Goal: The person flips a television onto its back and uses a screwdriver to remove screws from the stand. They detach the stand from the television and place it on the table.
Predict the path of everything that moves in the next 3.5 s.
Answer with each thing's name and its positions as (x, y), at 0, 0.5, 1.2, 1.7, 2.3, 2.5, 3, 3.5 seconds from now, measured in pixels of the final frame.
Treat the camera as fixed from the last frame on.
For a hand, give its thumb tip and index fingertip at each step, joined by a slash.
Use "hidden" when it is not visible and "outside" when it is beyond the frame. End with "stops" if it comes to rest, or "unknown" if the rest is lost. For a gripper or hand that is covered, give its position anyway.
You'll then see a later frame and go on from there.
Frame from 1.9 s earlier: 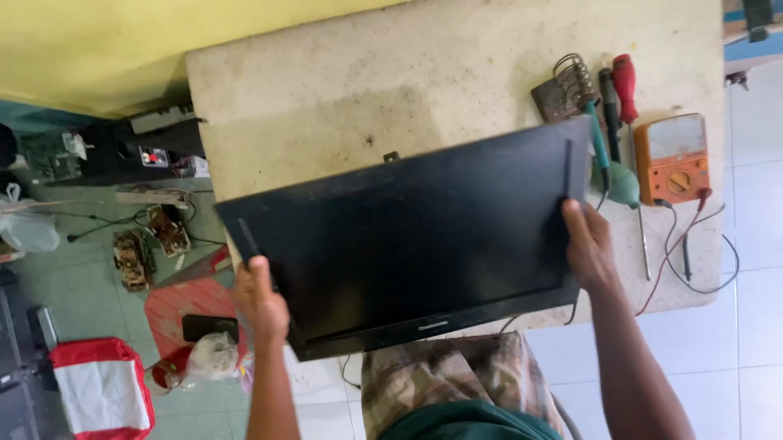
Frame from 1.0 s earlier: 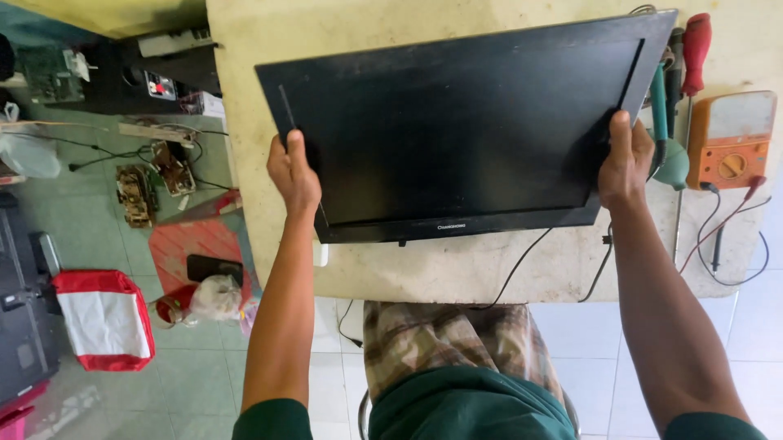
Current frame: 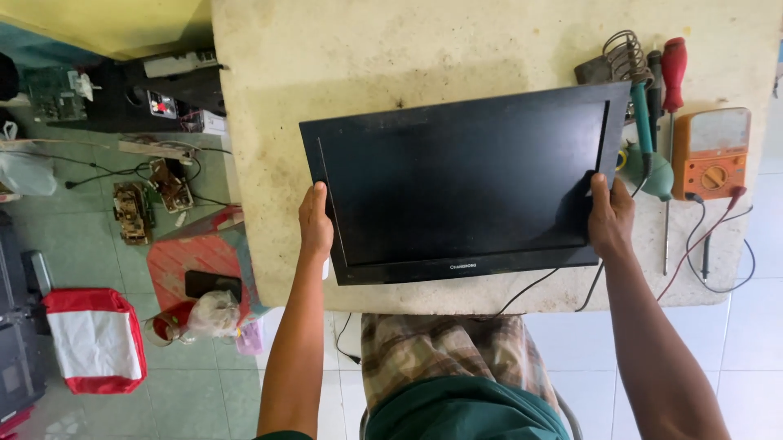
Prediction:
black flat-screen television: (462, 186) (463, 184) (460, 191) (459, 192) (457, 200) (445, 206) (440, 205) (460, 217)
left hand: (319, 186)/(336, 194) (316, 195)/(329, 193) (316, 209)/(331, 210) (324, 228)/(322, 224) (323, 240)/(337, 246) (320, 260)/(329, 254) (355, 306)/(369, 281) (466, 383)/(447, 306)
right hand: (598, 173)/(594, 193) (599, 177)/(590, 200) (597, 178)/(591, 206) (595, 180)/(586, 197) (594, 189)/(588, 208) (574, 199)/(568, 208) (530, 200)/(524, 205) (566, 172)/(564, 136)

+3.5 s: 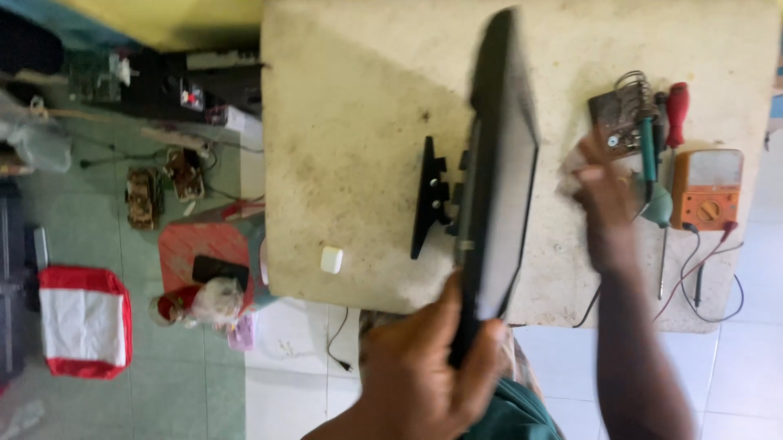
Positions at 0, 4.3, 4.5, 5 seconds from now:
black flat-screen television: (499, 189) (650, 221) (643, 244) (611, 251)
black metal mounting bracket: (428, 198) (465, 17) stops
black metal stand bracket with bolts: (462, 196) (534, 196) (545, 208) (499, 208)
left hand: (495, 329)/(480, 267) (462, 73)/(458, 75) (492, 130)/(482, 151) (509, 171)/(504, 172)
right hand: (577, 182)/(576, 152) (668, 290)/(763, 173) (634, 275)/(721, 158) (688, 282)/outside

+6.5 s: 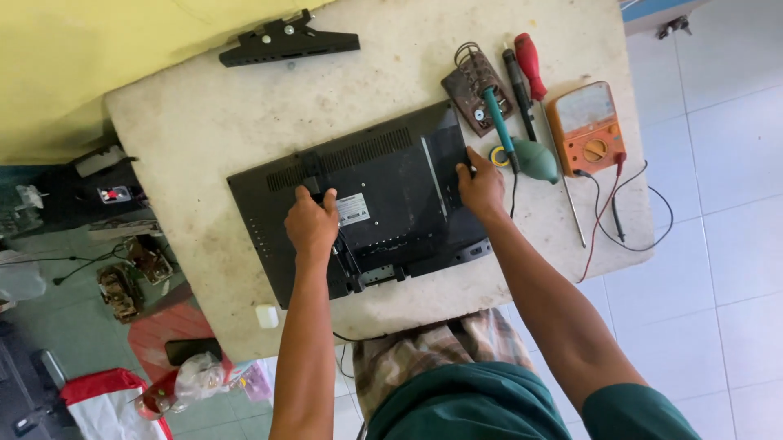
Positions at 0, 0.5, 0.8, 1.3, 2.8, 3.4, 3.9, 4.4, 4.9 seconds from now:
black metal stand bracket with bolts: (330, 220) (337, 218) (336, 221) (339, 213) (353, 207) (355, 206) (354, 206) (327, 223) hidden
long red-handled screwdriver: (552, 132) (552, 132) (535, 128) (523, 134) (268, 242) (306, 253) (301, 259) (313, 253) (303, 272)
left hand: (328, 190)/(306, 192) (342, 192)/(321, 197) (342, 189)/(322, 196) (356, 257)/(340, 231) (380, 255)/(354, 231) (382, 254)/(354, 230) (382, 254)/(355, 230) (349, 263)/(328, 232) (375, 244)/(305, 204)
right hand: (459, 165)/(470, 147) (553, 218)/(569, 198) (560, 204)/(566, 186) (576, 219)/(571, 207) (317, 235)/(323, 233) (329, 236)/(340, 233) (326, 240)/(335, 235) (329, 239)/(324, 230) (332, 237)/(333, 228)

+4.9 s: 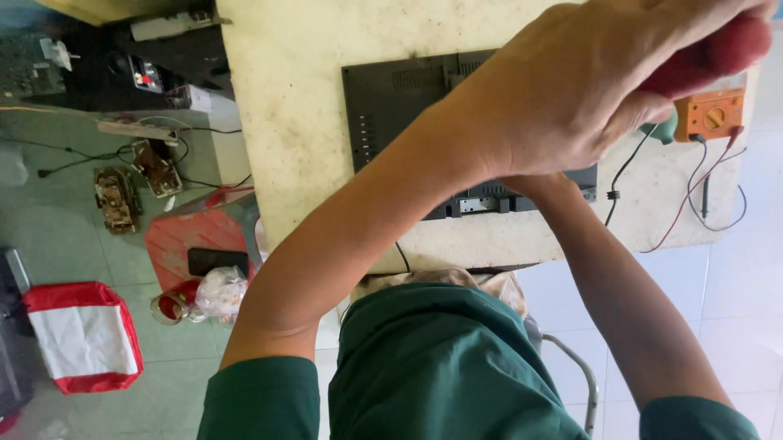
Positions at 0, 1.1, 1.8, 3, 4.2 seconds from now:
long red-handled screwdriver: (673, 73) (552, 122) (657, 81) (590, 70) (543, 4)
left hand: (674, 93)/outside (456, 163)/(430, 134) (470, 169)/(446, 139) (470, 168)/(446, 136) (478, 171)/(448, 137)
right hand: (479, 138)/(477, 132) (471, 145)/(471, 136) (497, 89)/(507, 86) (476, 89)/(486, 87) (514, 37)/outside

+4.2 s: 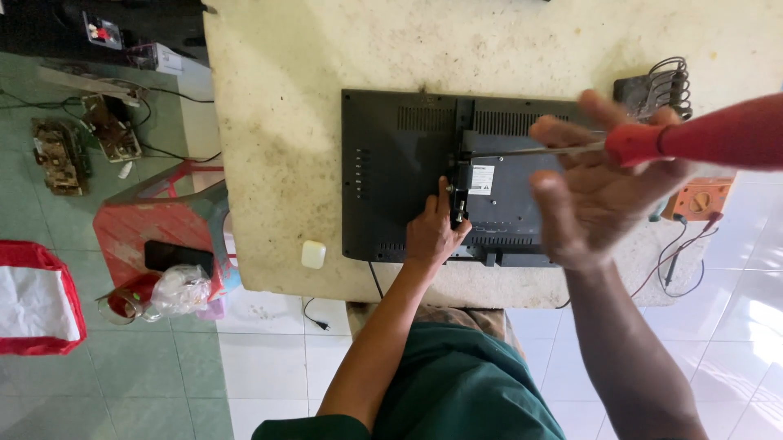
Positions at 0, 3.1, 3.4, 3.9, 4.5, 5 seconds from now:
long red-handled screwdriver: (587, 148) (620, 293) (593, 292) (599, 270) (585, 262) (586, 259)
left hand: (468, 217)/(443, 179) (458, 217)/(440, 196) (458, 218)/(440, 199) stops
right hand: (546, 160)/(657, 119) (712, 352)/(709, 343) (689, 339)/(683, 337) (687, 306)/(691, 307) (656, 302)/(672, 297) (668, 299)/(678, 298)

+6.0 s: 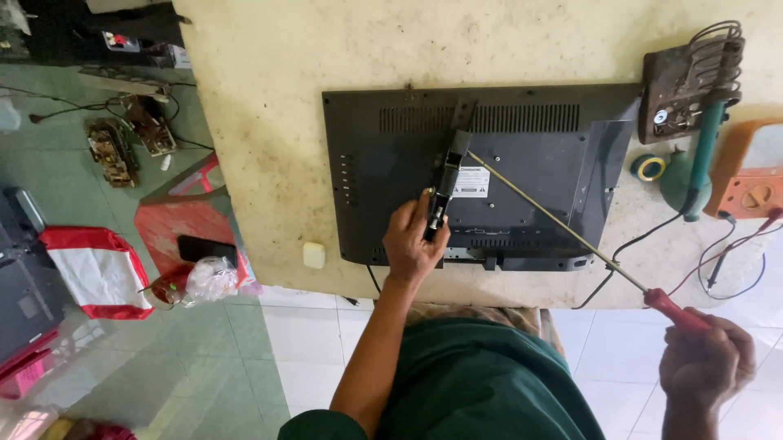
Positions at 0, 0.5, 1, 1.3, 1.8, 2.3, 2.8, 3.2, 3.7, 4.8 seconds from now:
black metal stand bracket with bolts: (445, 181) (435, 171) (432, 173) (434, 168) (434, 171) (438, 171) (454, 171) (493, 93) outside outside
long red-handled screwdriver: (609, 263) (619, 269) (709, 268) (647, 226) (624, 192) (643, 184) stops
left hand: (443, 219)/(427, 195) (403, 199)/(406, 170) (402, 189)/(405, 166) (397, 185)/(404, 161) (397, 189)/(407, 163) (394, 187)/(413, 166) (401, 187)/(419, 163) (440, 119)/(457, 87) outside outside
right hand: (710, 334)/(708, 328) (721, 351)/(719, 344) outside (677, 327)/(662, 316) (606, 270)/(625, 268) (483, 177)/(510, 133) (491, 176)/(499, 146) (531, 109)/(580, 52) outside outside

